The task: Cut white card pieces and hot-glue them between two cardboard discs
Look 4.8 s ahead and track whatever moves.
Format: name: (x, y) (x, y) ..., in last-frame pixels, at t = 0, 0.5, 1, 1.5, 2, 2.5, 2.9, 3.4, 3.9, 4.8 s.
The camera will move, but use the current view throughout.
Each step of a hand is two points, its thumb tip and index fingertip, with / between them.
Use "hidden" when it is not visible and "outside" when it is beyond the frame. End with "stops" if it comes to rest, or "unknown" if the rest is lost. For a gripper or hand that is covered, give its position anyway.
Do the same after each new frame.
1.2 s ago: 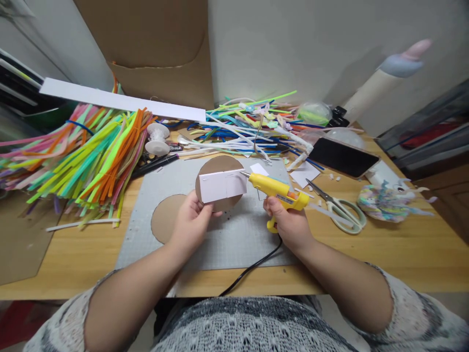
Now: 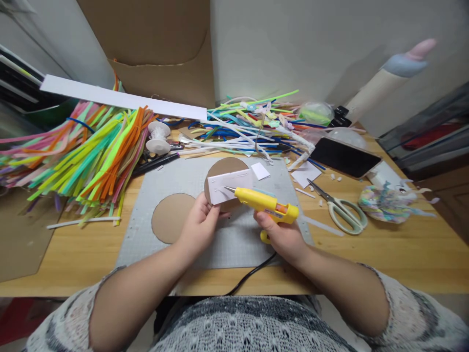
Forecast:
yellow hot glue gun: (267, 204) (277, 191) (271, 199) (259, 208) (275, 193) (282, 187) (281, 186) (278, 191) (278, 197) (269, 201)
cardboard disc with white card: (229, 185) (218, 179) (219, 178) (226, 182) (215, 175) (216, 176) (223, 180) (212, 173) (212, 174) (217, 178)
left hand: (226, 202)/(224, 192) (217, 197)/(213, 187) (219, 198)/(215, 186) (225, 203)/(221, 190) (215, 198)/(210, 182) (215, 196)/(211, 182) (220, 200)/(218, 186) (211, 195)/(204, 178) (213, 196)/(207, 180) (216, 198)/(212, 183)
right hand: (255, 213)/(255, 216) (267, 197)/(270, 208) (260, 207)/(256, 206) (249, 218)/(248, 216) (263, 200)/(265, 207) (272, 192)/(267, 195) (271, 191)/(271, 201) (267, 198)/(269, 205) (266, 204)/(264, 203) (258, 211)/(257, 210)

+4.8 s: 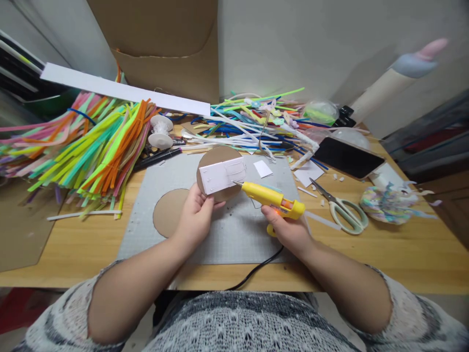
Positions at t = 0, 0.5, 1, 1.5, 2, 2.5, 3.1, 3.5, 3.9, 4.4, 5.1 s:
yellow hot glue gun: (273, 198) (267, 202) (273, 197) (267, 205) (269, 204) (272, 202) (262, 208) (279, 193) (276, 194) (269, 202) (283, 190)
cardboard disc with white card: (221, 174) (218, 173) (238, 187) (225, 176) (228, 179) (241, 189) (229, 179) (226, 178) (236, 184) (223, 176) (231, 181)
left hand: (220, 194)/(215, 179) (217, 193)/(213, 178) (231, 205)/(231, 191) (222, 196)/(219, 181) (226, 199)/(223, 186) (234, 208)/(235, 193) (225, 201)/(224, 185) (224, 199)/(222, 183) (229, 205)/(229, 191) (220, 197)/(218, 180) (226, 202)/(226, 187)
right hand: (261, 208)/(260, 207) (258, 211)/(255, 209) (261, 206)/(259, 207) (255, 214)/(251, 216) (258, 214)/(254, 213) (259, 211)/(254, 209) (252, 217)/(250, 221) (267, 203)/(264, 205) (264, 203)/(265, 207) (257, 211)/(255, 211) (272, 198)/(269, 205)

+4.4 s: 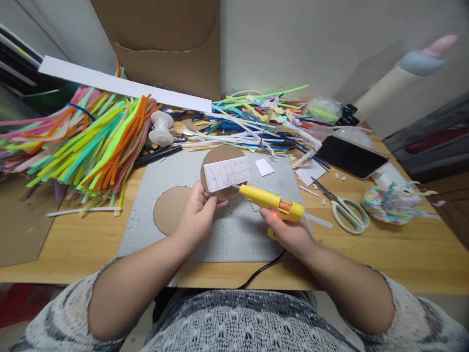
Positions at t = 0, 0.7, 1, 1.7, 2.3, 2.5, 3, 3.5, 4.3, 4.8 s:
yellow hot glue gun: (271, 200) (285, 189) (283, 190) (274, 196) (284, 187) (284, 189) (273, 193) (288, 186) (279, 192) (274, 189)
cardboard disc with white card: (224, 173) (233, 179) (232, 178) (219, 169) (232, 176) (226, 173) (218, 168) (232, 176) (219, 168) (210, 160)
left hand: (221, 194)/(219, 178) (227, 200)/(227, 185) (227, 199)/(226, 184) (217, 192)/(214, 176) (225, 198)/(225, 184) (223, 196)/(220, 180) (216, 191)/(213, 174) (225, 197)/(224, 182) (216, 191)/(213, 175) (207, 186)/(202, 165)
right hand: (258, 210)/(256, 210) (273, 196)/(270, 203) (270, 199)/(271, 207) (263, 204)/(261, 206) (271, 196)/(272, 203) (271, 197)/(271, 204) (262, 201)/(262, 207) (278, 191)/(275, 201) (267, 200)/(271, 208) (270, 188)/(264, 201)

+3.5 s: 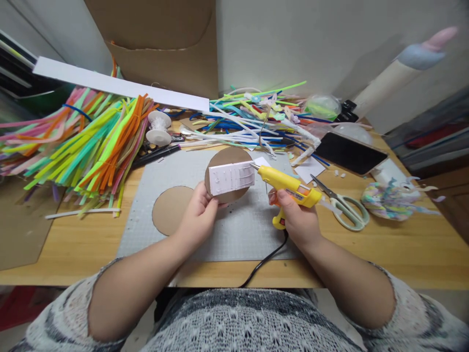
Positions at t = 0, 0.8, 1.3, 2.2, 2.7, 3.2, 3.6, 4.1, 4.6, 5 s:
yellow hot glue gun: (287, 184) (277, 190) (273, 187) (269, 192) stops
cardboard disc with white card: (229, 175) (217, 167) (207, 159) (251, 210) (251, 188) (249, 194) (248, 193) (245, 197) (242, 210) (258, 216)
plain cardboard disc: (172, 210) (172, 210) (172, 210) (172, 210) (179, 210) (158, 211) (176, 227) (178, 227) (200, 238) (236, 228)
left hand: (223, 196)/(222, 181) (214, 191)/(211, 175) (205, 186)/(200, 165) (222, 200)/(230, 193) (187, 226)/(170, 187) (152, 227)/(141, 219) (175, 244)/(180, 244) (190, 246)/(178, 206) (215, 260)/(185, 199) (239, 261)/(232, 198)
right hand: (276, 190)/(273, 199) (266, 198)/(270, 206) (269, 186)/(263, 200) (273, 191)/(249, 193) (276, 189)/(263, 183) (274, 192)/(260, 186) (274, 191)/(260, 185) (269, 201)/(255, 195) (263, 211)/(251, 211) (264, 221)/(248, 219)

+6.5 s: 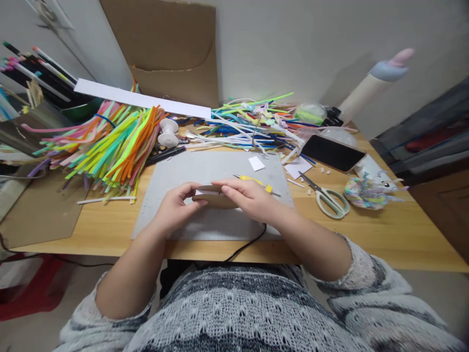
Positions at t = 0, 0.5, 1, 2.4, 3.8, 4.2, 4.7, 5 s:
left hand: (208, 201)/(206, 191) (210, 202)/(205, 183) (210, 202)/(205, 196) (212, 204)/(201, 179) (211, 205)/(207, 189) (211, 203)/(206, 192) (213, 204)/(210, 194) (216, 204)/(212, 195)
right hand: (224, 190)/(209, 187) (217, 200)/(218, 188) (216, 201)/(216, 195) (218, 199)/(220, 188) (216, 204)/(217, 193) stops

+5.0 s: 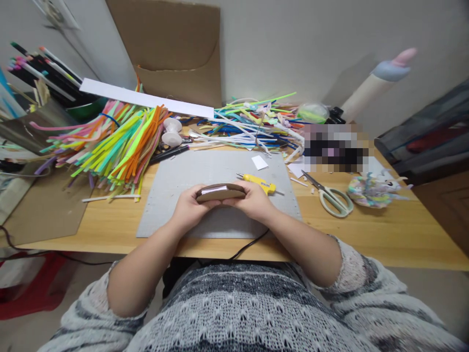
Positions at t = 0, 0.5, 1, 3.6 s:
black smartphone: (336, 154) (328, 149) (325, 147) (325, 146)
right hand: (223, 202)/(222, 193) (300, 140)/(303, 127) (319, 159)/(342, 140) (322, 161)/(339, 142)

